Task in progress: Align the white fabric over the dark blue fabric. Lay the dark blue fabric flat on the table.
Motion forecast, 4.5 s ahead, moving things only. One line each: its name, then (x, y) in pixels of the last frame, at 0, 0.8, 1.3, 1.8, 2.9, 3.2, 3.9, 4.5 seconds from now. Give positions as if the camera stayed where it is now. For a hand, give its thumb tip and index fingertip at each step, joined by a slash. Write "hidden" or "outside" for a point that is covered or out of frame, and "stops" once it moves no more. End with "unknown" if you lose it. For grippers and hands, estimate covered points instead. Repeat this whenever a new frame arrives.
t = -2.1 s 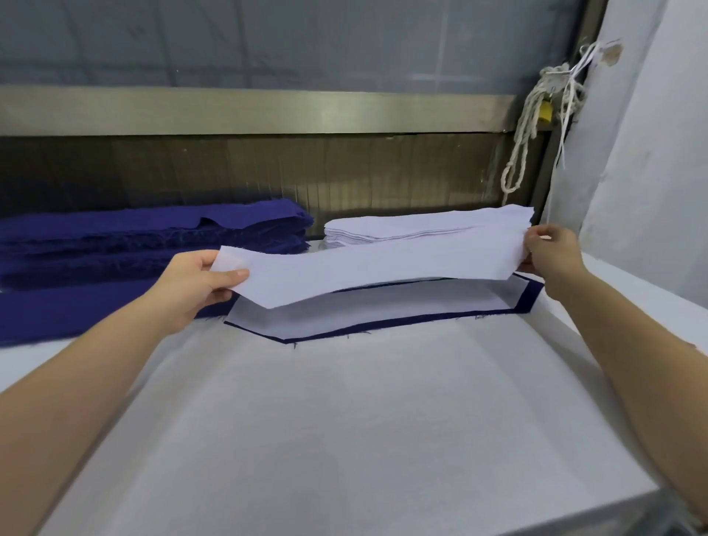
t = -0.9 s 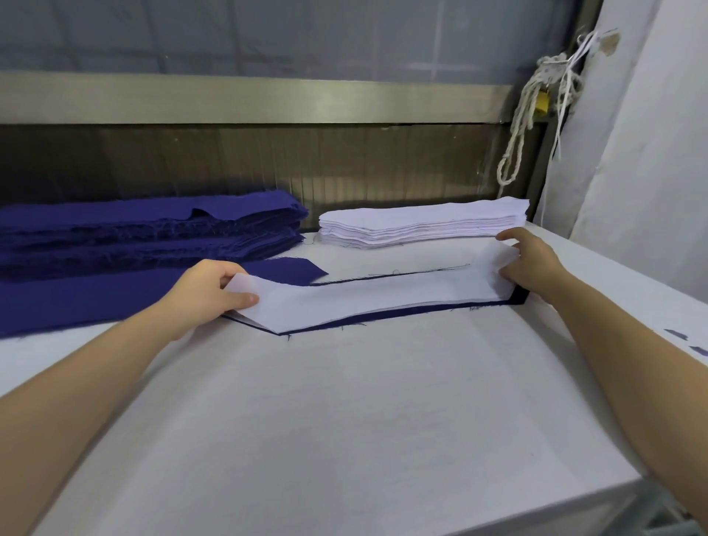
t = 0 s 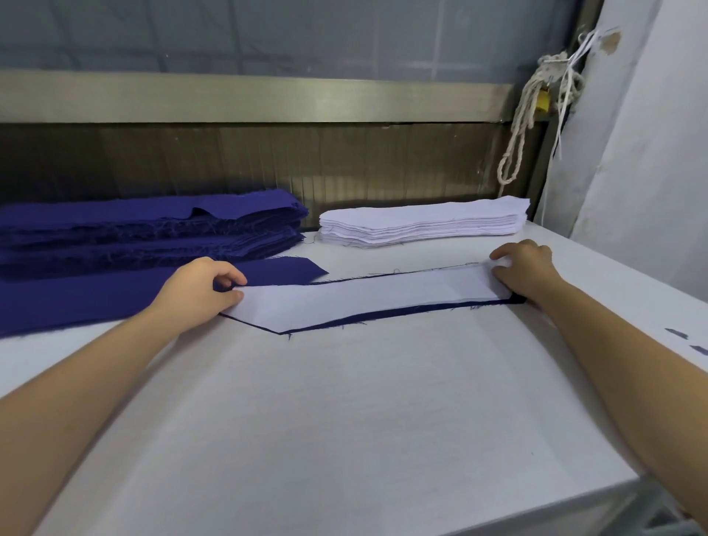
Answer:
dark blue fabric strip: (144, 208) (144, 208) (125, 203) (124, 199) (363, 261) (379, 296) stops
left hand: (240, 293)/(245, 282) (216, 220)/(213, 200) (192, 208)/(194, 203) (188, 216)/(181, 196) (233, 249)/(232, 251) (230, 297)/(254, 296) (228, 309)/(258, 315) (230, 306)/(268, 310)
right hand: (501, 265)/(493, 256) (340, 226)/(329, 213) (270, 201)/(259, 197) (276, 185)/(267, 184) (500, 251)/(488, 241) (507, 267)/(499, 261) (523, 270)/(506, 256) (514, 268)/(509, 255)

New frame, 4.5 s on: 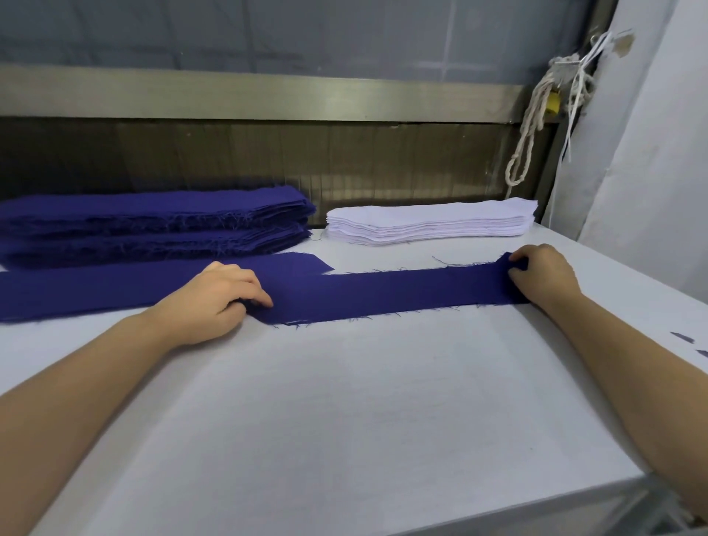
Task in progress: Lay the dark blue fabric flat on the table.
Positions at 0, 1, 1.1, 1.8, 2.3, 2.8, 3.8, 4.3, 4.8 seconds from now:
dark blue fabric strip: (382, 292) (361, 275) (354, 272) (172, 275) (140, 282) (153, 279) stops
dark blue fabric strip: (153, 203) (153, 203) (153, 203) (153, 203) (153, 203) (148, 203) (158, 190) (204, 217) (315, 267)
left hand: (237, 298)/(274, 304) (239, 263)/(244, 258) (225, 255)/(231, 245) (45, 271)/(11, 253) (0, 291)/outside (103, 233)/(91, 198) (149, 200)/(149, 190) (187, 235)/(197, 228) (289, 267)/(301, 264)
right hand: (520, 269)/(515, 256) (493, 244)/(493, 240) (484, 244)/(485, 243) (338, 256)/(343, 235) (305, 253)/(310, 235) (263, 203)/(261, 198) (249, 166)/(249, 170) (314, 229)/(312, 233) (400, 232)/(410, 258)

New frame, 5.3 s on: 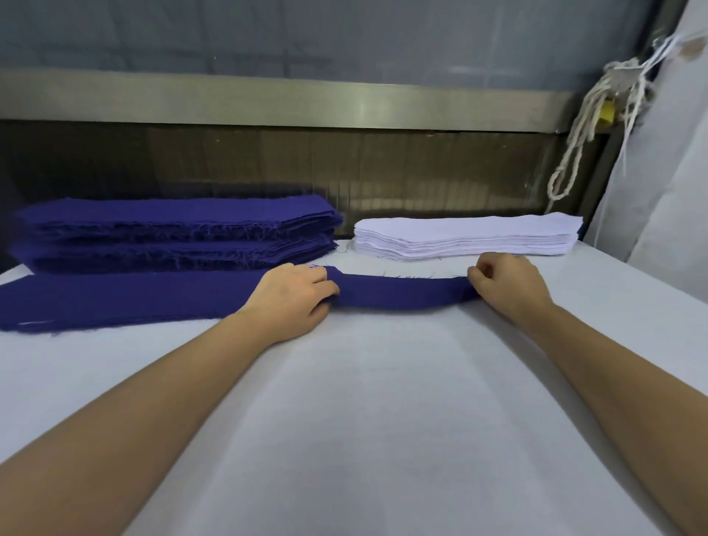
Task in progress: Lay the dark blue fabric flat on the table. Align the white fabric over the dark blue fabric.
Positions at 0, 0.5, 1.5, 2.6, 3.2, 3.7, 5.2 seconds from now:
dark blue fabric strip: (365, 292) (379, 298) (407, 321) (406, 324) stops
white fabric strip: (467, 227) (467, 227) (467, 227) (467, 227) (467, 227) (468, 224) (445, 230)
left hand: (324, 299)/(333, 290) (338, 315)/(343, 309) (343, 326)/(344, 284) (320, 302)/(329, 280) (342, 258)/(344, 253) (353, 240)/(357, 235) (351, 243)/(352, 224)
right hand: (476, 267)/(484, 282) (421, 289)/(419, 271) (435, 286)/(459, 271) (456, 281)/(462, 274) (400, 229)/(394, 225) (405, 225)/(398, 227) (385, 242)/(378, 223)

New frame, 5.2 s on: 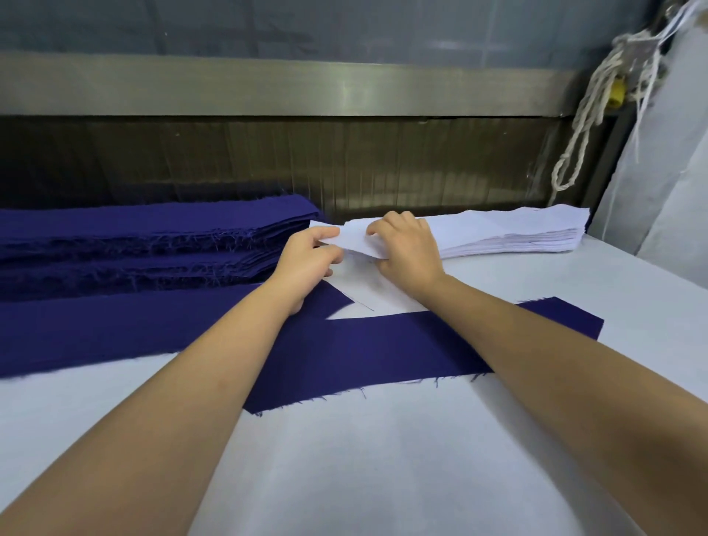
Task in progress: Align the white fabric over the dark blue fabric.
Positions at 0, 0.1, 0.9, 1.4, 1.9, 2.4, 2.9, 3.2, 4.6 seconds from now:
white fabric strip: (445, 230) (455, 227) (419, 234) (419, 229) (420, 236) (421, 235) (428, 248) (413, 274) (416, 332)
left hand: (339, 250)/(339, 228) (334, 237)/(339, 230) (322, 235)/(332, 231) (326, 235)/(335, 234) (326, 238)/(338, 237) (326, 240)/(339, 238) (313, 254)/(326, 245) (280, 282)/(294, 264) (268, 333)/(283, 316)
right hand: (377, 246)/(368, 225) (405, 240)/(392, 217) (494, 221)/(486, 206) (523, 204)/(515, 190) (515, 214)/(507, 207) (516, 227)/(522, 219) (531, 241)/(531, 216) (559, 263)/(543, 242) (558, 301)/(538, 287)

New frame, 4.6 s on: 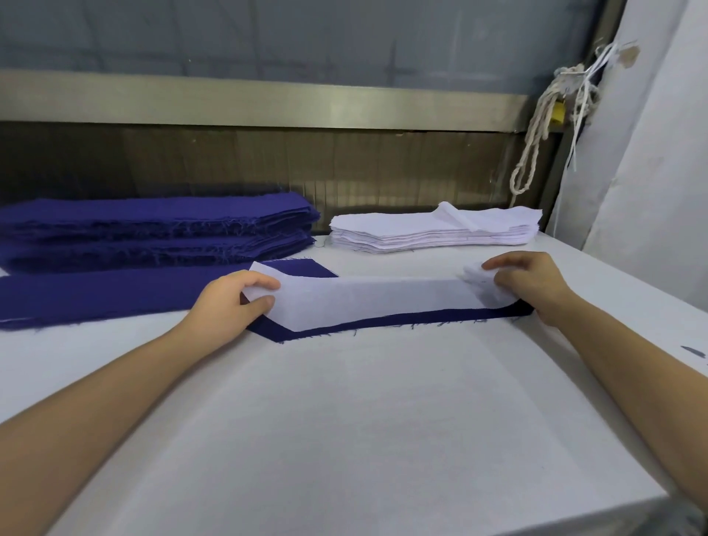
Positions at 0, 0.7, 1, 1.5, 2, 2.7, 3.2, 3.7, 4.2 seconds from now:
white fabric strip: (434, 221) (434, 221) (434, 221) (434, 221) (434, 221) (434, 221) (434, 221) (417, 195) (416, 195)
left hand: (268, 296)/(280, 284) (253, 301)/(271, 293) (254, 305)/(269, 297) (252, 307)/(266, 302) (245, 302)/(262, 301) (239, 294)/(250, 284) (277, 260)/(287, 256) (324, 249)/(330, 246) (321, 247)/(327, 238)
right hand: (500, 277)/(483, 265) (508, 274)/(492, 267) (509, 277)/(495, 270) (506, 274)/(496, 274) (514, 286)/(496, 279) (499, 279)/(489, 276) (425, 241)/(417, 231) (390, 226)/(387, 235) (393, 215)/(388, 218)

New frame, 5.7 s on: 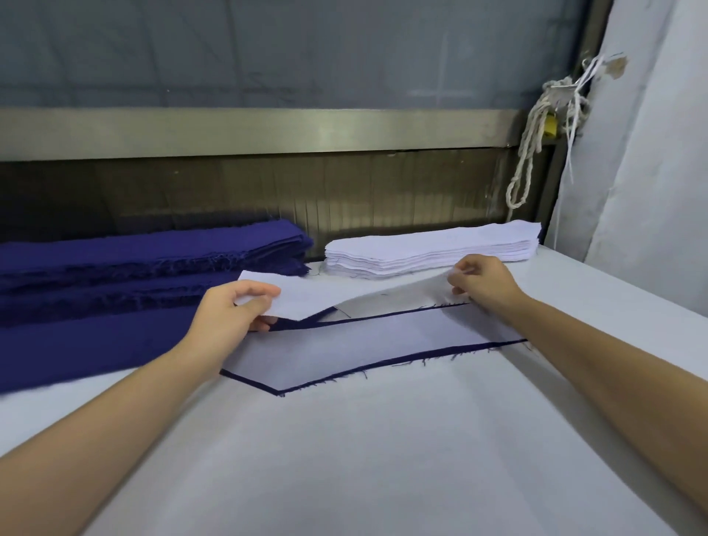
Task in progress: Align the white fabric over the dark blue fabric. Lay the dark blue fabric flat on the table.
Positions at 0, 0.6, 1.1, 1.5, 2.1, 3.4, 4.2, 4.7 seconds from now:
white fabric strip: (365, 290) (378, 329) (380, 332) (380, 338) stops
left hand: (266, 296)/(280, 291) (260, 331)/(267, 326) (251, 337)/(261, 332) (251, 339)/(259, 331) (245, 339)/(256, 339) (237, 344)/(258, 344) (241, 347)/(254, 340) (231, 326)/(243, 321)
right hand: (452, 276)/(452, 279) (508, 282)/(498, 291) (509, 306)/(492, 271) (516, 300)/(497, 300) (518, 298)/(504, 293) (543, 305)/(513, 298) (521, 305)/(509, 294) (486, 297)/(471, 291)

